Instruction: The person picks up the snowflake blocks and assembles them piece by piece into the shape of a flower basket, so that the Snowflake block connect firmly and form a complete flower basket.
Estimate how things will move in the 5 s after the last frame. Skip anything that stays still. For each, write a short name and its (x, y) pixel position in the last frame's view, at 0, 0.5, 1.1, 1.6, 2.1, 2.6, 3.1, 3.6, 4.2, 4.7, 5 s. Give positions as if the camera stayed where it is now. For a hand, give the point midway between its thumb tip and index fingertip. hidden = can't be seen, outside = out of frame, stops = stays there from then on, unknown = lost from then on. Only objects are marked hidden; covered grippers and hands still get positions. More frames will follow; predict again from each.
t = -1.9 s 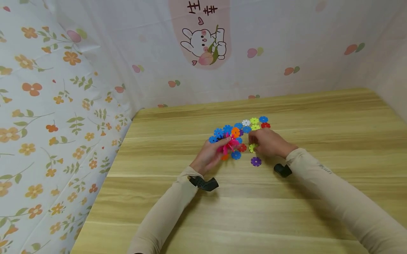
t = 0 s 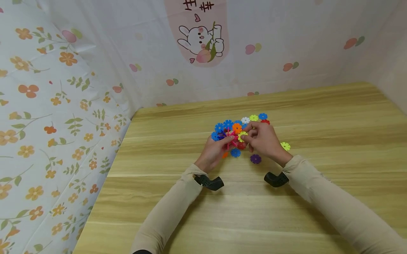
multicolored snowflake block assembly: (228, 134) (229, 134) (230, 140) (231, 143) (230, 143) (227, 143) (227, 144) (227, 142) stops
yellow snowflake block: (286, 146) (286, 146) (286, 146) (286, 146) (286, 146) (283, 146) (283, 149) (265, 147) (246, 143) stops
left hand: (236, 134) (237, 135) (233, 136) (234, 138) (233, 140) (230, 140) (230, 141) (234, 140) (236, 137) stops
right hand: (245, 137) (244, 137) (243, 131) (241, 133) (258, 138) (287, 148) (286, 149) (267, 147) (249, 141) (246, 141) (246, 141)

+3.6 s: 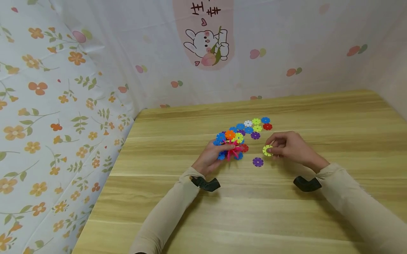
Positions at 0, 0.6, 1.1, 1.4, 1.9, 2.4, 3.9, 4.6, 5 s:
yellow snowflake block: (238, 138) (241, 136) (242, 135) (242, 134) (241, 135) (234, 136) (227, 137) (223, 135) (225, 135)
yellow snowflake block: (268, 150) (249, 145) (247, 144) (247, 144) (246, 144) (244, 142) (237, 137) (233, 134) (235, 135)
yellow snowflake block: (258, 128) (258, 128) (258, 128) (258, 128) (258, 128) hidden (259, 129) (249, 136) (244, 140)
right hand: (270, 150) (252, 144) (249, 143) (249, 143) (248, 142) (245, 137) (263, 129) (252, 135) (247, 140)

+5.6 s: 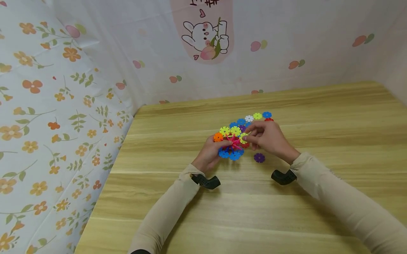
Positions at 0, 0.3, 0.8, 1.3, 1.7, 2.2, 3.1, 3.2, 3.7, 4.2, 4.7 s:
multicolored snowflake block assembly: (230, 143) (231, 143) (234, 145) (228, 144) (224, 141) (217, 141) (219, 141) (219, 141) (218, 141) (219, 140) (222, 140)
yellow snowflake block: (225, 131) (225, 132) (229, 133) (222, 132) (217, 130) (206, 134) (208, 133) (208, 132) (207, 132) (208, 134) (212, 133)
yellow snowflake block: (235, 131) (237, 131) (238, 133) (233, 131) (228, 128) (215, 130) (217, 128) (217, 128) (216, 128) (217, 128) (220, 128)
yellow snowflake block: (244, 138) (245, 138) (245, 139) (239, 139) (235, 134) (223, 132) (227, 131) (227, 131) (225, 131) (226, 130) (229, 129)
yellow snowflake block: hidden hidden hidden hidden (236, 143) (236, 143) (235, 141) (236, 141) (242, 141) (241, 133) (238, 136)
left hand: (235, 138) (237, 137) (239, 140) (233, 139) (225, 134) (218, 133) (222, 133) (222, 133) (221, 133) (225, 135) (228, 134)
right hand: (246, 138) (248, 138) (249, 141) (243, 140) (248, 131) (248, 135) (237, 141) (238, 141) (243, 142) (244, 133) (240, 136)

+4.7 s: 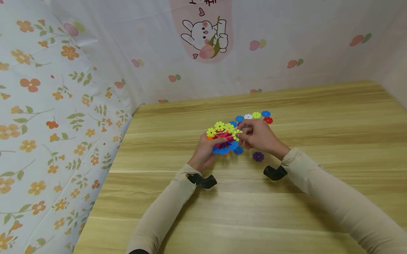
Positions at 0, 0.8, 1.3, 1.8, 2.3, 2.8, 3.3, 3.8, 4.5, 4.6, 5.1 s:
multicolored snowflake block assembly: (222, 138) (227, 138) (229, 139) (235, 128) (237, 127) (237, 133) (240, 140) (241, 142) (234, 146) stops
yellow snowflake block: (211, 132) (216, 132) (216, 132) (225, 119) (224, 124) (227, 142) (231, 149) (236, 153) (229, 157) stops
yellow snowflake block: (219, 126) (224, 126) (225, 127) (234, 114) (233, 116) (237, 140) (242, 148) (247, 152) (239, 156) stops
yellow snowflake block: (229, 128) (234, 129) (234, 129) (244, 118) (244, 118) (247, 134) (251, 142) (253, 144) (245, 148) stops
yellow snowflake block: (237, 135) (240, 134) (240, 136) (248, 127) (252, 123) (252, 129) (254, 134) (252, 134) (243, 138) stops
left hand: (228, 133) (232, 132) (231, 131) (221, 129) (233, 124) (233, 121) (236, 129) (235, 132) (231, 136) stops
right hand: (239, 135) (242, 136) (242, 138) (250, 126) (253, 123) (255, 129) (257, 134) (258, 134) (261, 158) (260, 158) (262, 150)

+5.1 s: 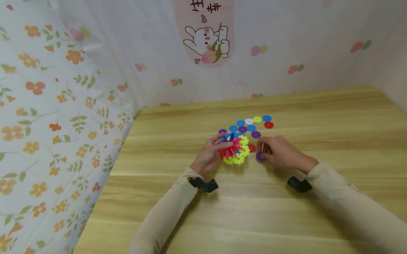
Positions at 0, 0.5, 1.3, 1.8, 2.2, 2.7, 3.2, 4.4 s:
multicolored snowflake block assembly: (233, 149) (234, 149) (236, 151) (236, 150) (234, 150) (228, 156) stops
yellow snowflake block: (228, 160) (231, 161) (232, 163) (232, 162) (229, 162) (221, 166) stops
yellow snowflake block: (238, 159) (242, 158) (242, 161) (242, 161) (239, 162) (231, 167) stops
yellow snowflake block: (245, 151) (247, 149) (248, 154) (248, 154) (246, 155) (239, 161) (240, 163) (241, 163)
purple snowflake block: (261, 157) (251, 136) (245, 136) (247, 138) (245, 142) (239, 147) stops
right hand: (263, 155) (256, 136) (249, 135) (250, 140) (247, 143) (246, 132) (245, 132) (248, 129)

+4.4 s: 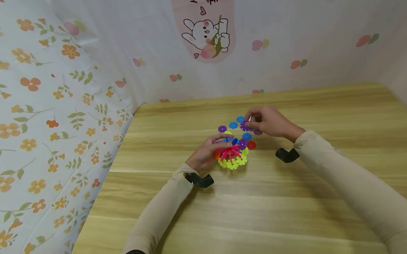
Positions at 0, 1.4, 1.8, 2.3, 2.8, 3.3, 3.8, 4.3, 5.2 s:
multicolored snowflake block assembly: (231, 153) (233, 153) (233, 149) (228, 144) (228, 150) (230, 153) (231, 153) (232, 153) (235, 153)
purple snowflake block: (242, 144) (245, 147) (243, 146) (239, 143) (235, 153) (238, 158) (239, 157) (238, 157) (242, 159)
purple snowflake block: (245, 126) (238, 137) (240, 136) (238, 135) (238, 145) (241, 149) (242, 148) (241, 148) (246, 150)
purple snowflake block: (258, 131) (258, 131) (258, 131) (258, 131) (258, 131) (258, 131) (261, 133) (249, 130) (240, 137)
left hand: (234, 140) (237, 142) (232, 139) (227, 133) (227, 139) (230, 141) (232, 141) (234, 142) (236, 142)
right hand: (248, 126) (241, 137) (242, 134) (242, 129) (256, 128) (260, 134) (261, 134) (251, 130) (242, 138)

